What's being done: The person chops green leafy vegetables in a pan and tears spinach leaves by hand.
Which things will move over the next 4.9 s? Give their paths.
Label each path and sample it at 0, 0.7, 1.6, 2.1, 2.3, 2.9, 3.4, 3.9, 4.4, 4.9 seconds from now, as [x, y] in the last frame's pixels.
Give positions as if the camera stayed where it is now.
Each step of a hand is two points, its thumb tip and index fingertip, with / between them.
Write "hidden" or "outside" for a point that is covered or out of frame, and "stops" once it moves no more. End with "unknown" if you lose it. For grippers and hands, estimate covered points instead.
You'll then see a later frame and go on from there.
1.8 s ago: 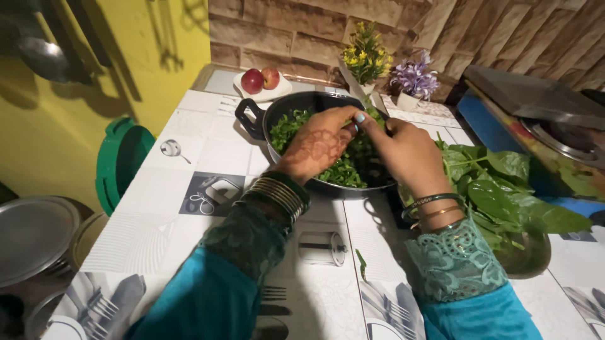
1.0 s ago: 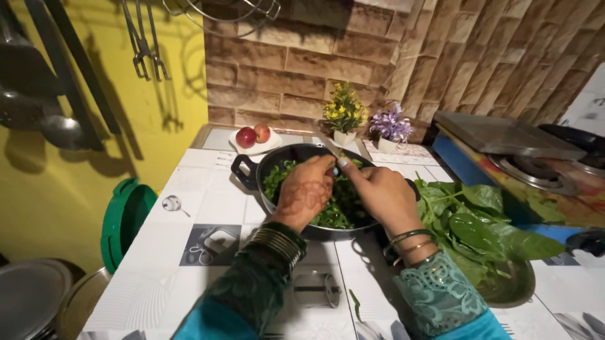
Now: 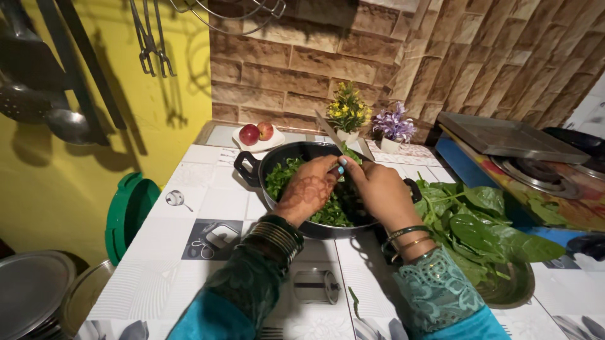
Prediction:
kitchen knife with black handle: [340, 145] [340, 152] [334, 152] [333, 155] [331, 155] [343, 149] [352, 144] [341, 149] [341, 146] [347, 146]
small bunch of spinach leaves: [348, 157] [345, 159] [344, 162] [337, 163] [335, 161] [343, 158] [355, 161] [348, 158] stops
left hand: [337, 172]/[343, 161] [334, 163]/[338, 174] [331, 180]/[346, 178] [331, 176]/[342, 170] [332, 177]/[337, 172] [330, 166]/[334, 153] [337, 170]/[345, 158] [334, 169]/[330, 152] [334, 175]/[333, 159] [327, 174]/[336, 166]
right hand: [344, 160]/[359, 182] [345, 169]/[360, 183] [341, 170]/[360, 186] [340, 165]/[354, 195] [340, 164]/[355, 197] [345, 169]/[365, 188] [354, 168]/[370, 174] [353, 169]/[362, 183] [348, 166]/[362, 182] [351, 161]/[366, 190]

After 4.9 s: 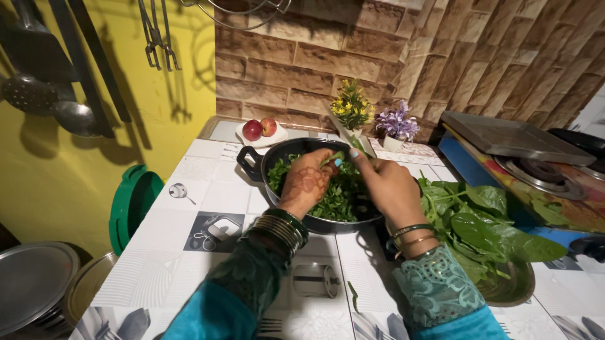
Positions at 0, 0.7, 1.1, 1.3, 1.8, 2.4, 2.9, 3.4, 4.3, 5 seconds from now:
kitchen knife with black handle: [350, 141] [340, 151] [343, 144] [340, 146] [345, 145] [342, 150] [338, 151] [346, 142] stops
small bunch of spinach leaves: [348, 151] [347, 158] [353, 157] [351, 156] [348, 156] [350, 159] [348, 159] [357, 156] [360, 159] [359, 152]
left hand: [329, 168]/[338, 160] [334, 167]/[341, 159] [342, 173]/[355, 168] [336, 174]/[355, 167] [327, 157]/[341, 155] [333, 172]/[348, 166] [331, 166]/[335, 160] [344, 165]/[356, 163] [337, 173]/[349, 165] [331, 164]/[344, 155]
right hand: [353, 156]/[367, 185] [346, 161]/[364, 188] [348, 163]/[368, 183] [348, 162]/[364, 181] [352, 159]/[367, 191] [348, 159]/[362, 185] [345, 160]/[363, 192] [348, 161]/[366, 173] [349, 162]/[371, 172] [351, 158]/[364, 177]

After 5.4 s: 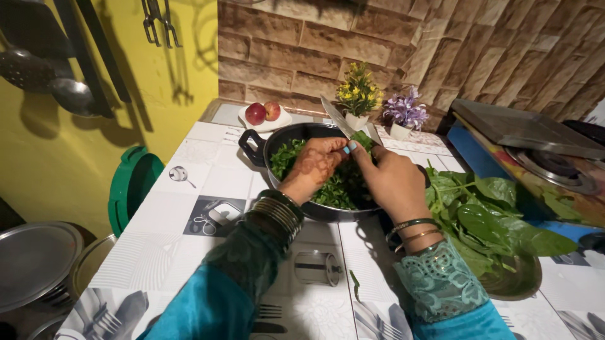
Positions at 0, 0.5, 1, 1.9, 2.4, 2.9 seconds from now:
kitchen knife with black handle: [347, 130] [345, 134] [343, 132] [338, 133] [344, 134] [339, 140]
left hand: [344, 157]/[353, 149] [338, 152]/[343, 146] [345, 154]/[352, 152] [328, 133]/[330, 141] [349, 160]/[351, 154] [337, 128]/[330, 141]
right hand: [354, 148]/[371, 168] [353, 148]/[369, 178] [349, 151]/[369, 168] [353, 172]/[365, 167] [355, 179]/[361, 167] [369, 180]/[369, 167]

